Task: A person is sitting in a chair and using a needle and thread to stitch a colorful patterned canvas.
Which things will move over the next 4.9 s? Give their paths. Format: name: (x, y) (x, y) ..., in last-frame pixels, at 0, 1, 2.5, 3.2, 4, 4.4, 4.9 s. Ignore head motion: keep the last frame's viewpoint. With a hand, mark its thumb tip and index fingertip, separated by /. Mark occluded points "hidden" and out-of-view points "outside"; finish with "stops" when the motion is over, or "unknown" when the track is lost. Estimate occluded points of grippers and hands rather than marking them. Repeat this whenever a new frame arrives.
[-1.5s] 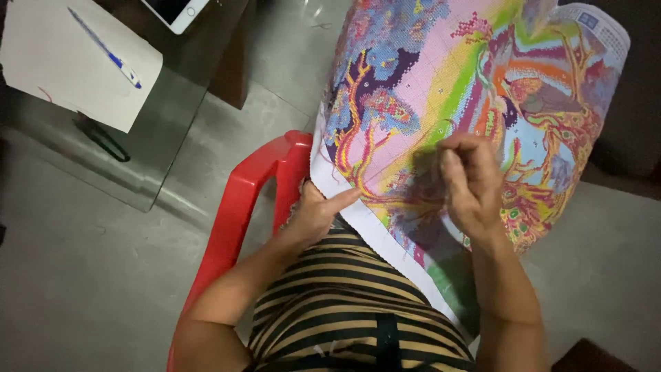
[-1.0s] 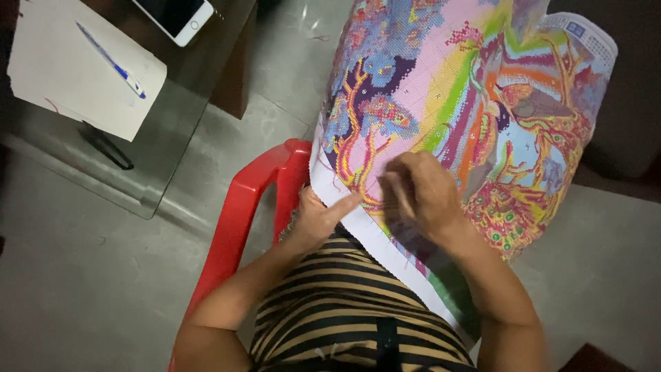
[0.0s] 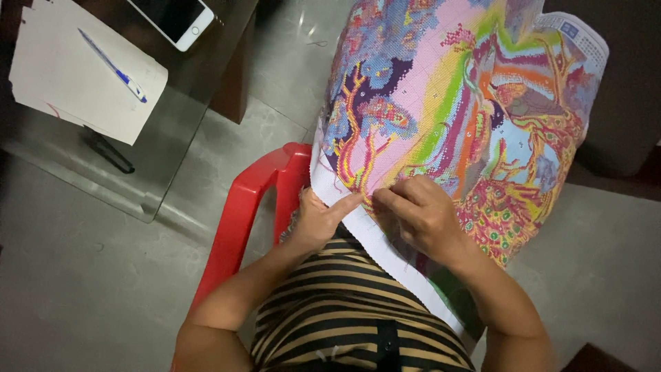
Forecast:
sewing needle with red thread: (372, 193) (374, 191) (380, 200) (379, 199) (382, 196) (383, 197) (376, 214)
left hand: (365, 199)/(359, 182) (359, 203)/(342, 179) (378, 206)/(368, 171) (370, 207)/(366, 168) (373, 201)/(370, 164) (378, 198)/(378, 163) (375, 193)/(364, 157)
right hand: (389, 197)/(376, 197) (389, 191)/(372, 190) (391, 204)/(382, 203) (399, 202)/(381, 200) (390, 208)/(383, 200) (392, 206)/(384, 201) (375, 251)/(365, 236)

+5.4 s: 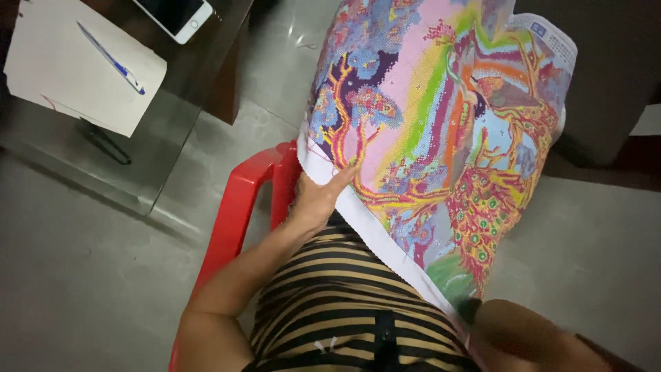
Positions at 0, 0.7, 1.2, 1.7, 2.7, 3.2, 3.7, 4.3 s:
left hand: (366, 169)/(349, 151) (363, 197)/(341, 163) (360, 200)/(348, 164) (360, 201)/(349, 165) (359, 203)/(341, 171) (358, 208)/(339, 175) (358, 202)/(344, 170) (353, 201)/(346, 174)

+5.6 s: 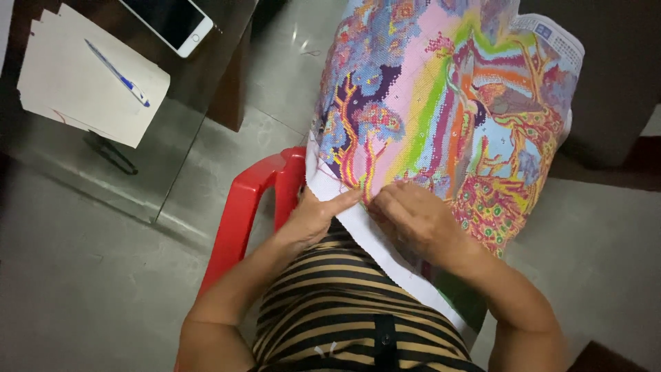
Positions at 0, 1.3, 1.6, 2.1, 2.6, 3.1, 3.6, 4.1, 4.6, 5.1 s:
left hand: (365, 196)/(355, 163) (357, 177)/(349, 153) (359, 194)/(346, 160) (364, 207)/(357, 166) (363, 202)/(350, 167) (361, 205)/(345, 170) (361, 207)/(345, 171) (366, 196)/(349, 166) (367, 198)/(348, 167) (361, 206)/(343, 176)
right hand: (376, 209)/(370, 203) (460, 334)/(449, 323) (570, 136)/(569, 140) (399, 204)/(387, 200) (383, 196)/(375, 195) (382, 200)/(373, 202) (378, 201)/(368, 201) (381, 201)/(375, 199) (375, 204)/(370, 203) (373, 205)/(368, 200)

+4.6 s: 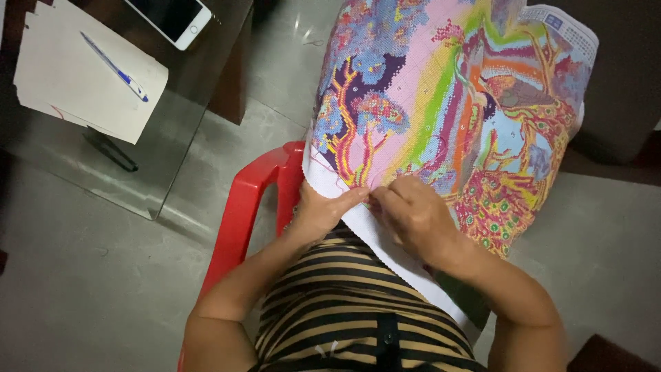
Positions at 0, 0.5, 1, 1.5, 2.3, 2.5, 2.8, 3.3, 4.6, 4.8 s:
sewing needle with red thread: (370, 192) (366, 193) (367, 193) (372, 192) (375, 193) (374, 192) (377, 192) (368, 191) (382, 262) (434, 323)
left hand: (370, 193)/(351, 161) (364, 202)/(346, 171) (365, 200)/(348, 165) (364, 200)/(352, 167) (360, 199)/(354, 169) (364, 201)/(356, 167) (367, 204)/(359, 162) (368, 191)/(358, 152) (373, 188)/(362, 152) (377, 181)/(360, 152)
right hand: (379, 200)/(374, 199) (377, 201)/(372, 196) (374, 198)/(372, 196) (376, 193)/(378, 199) (383, 190)/(376, 200) (379, 193)/(378, 200) (381, 198)/(386, 206) (367, 211)/(365, 202) (390, 295)/(376, 286) (458, 326)/(439, 331)

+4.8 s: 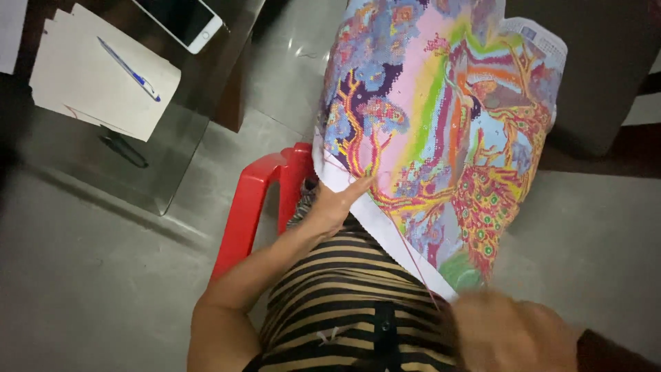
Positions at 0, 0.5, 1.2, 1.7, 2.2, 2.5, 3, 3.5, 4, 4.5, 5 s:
sewing needle with red thread: (438, 305) (499, 322) (371, 205) (379, 201) (381, 175) (379, 169) (375, 197) (363, 200) stops
left hand: (376, 178)/(358, 153) (378, 195)/(364, 158) (360, 202)/(346, 165) (363, 205)/(345, 171) (353, 185)/(330, 156) (349, 173)/(319, 143) (354, 189)/(337, 157) (355, 197)/(337, 161) (356, 199)/(340, 162) (356, 208)/(340, 174) (360, 206)/(340, 167)
right hand: (460, 305)/(442, 313) (471, 284)/(461, 274) (372, 210)/(375, 204) (385, 203)/(387, 193) (379, 181)/(391, 162) (377, 180)/(389, 158) (387, 203)/(378, 195) (372, 208)/(365, 204) (371, 208)/(365, 202) (365, 205)/(363, 202) (369, 203)/(365, 200)

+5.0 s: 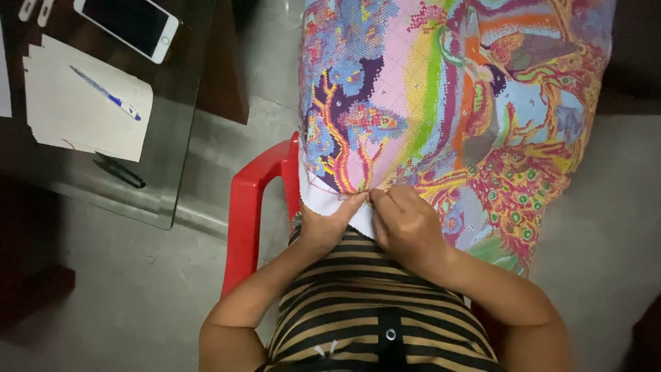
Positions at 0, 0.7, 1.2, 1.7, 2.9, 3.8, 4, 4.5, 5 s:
sewing needle with red thread: (370, 192) (374, 197) (372, 195) (374, 196) (365, 199) (436, 61) (475, 7) (377, 191) (373, 186)
left hand: (370, 201)/(344, 161) (372, 193)/(358, 158) (371, 195)/(360, 162) (372, 196)/(360, 160) (377, 207)/(360, 169) (360, 185)/(351, 157) (360, 184)/(353, 157) (355, 174)/(341, 161) (373, 186)/(347, 165)
right hand: (378, 199)/(373, 196) (382, 204)/(376, 202) (381, 203)/(376, 201) (382, 201)/(375, 201) (372, 201)/(368, 199) outside/(480, 11) outside (390, 189)/(381, 186) (387, 185)/(379, 185)

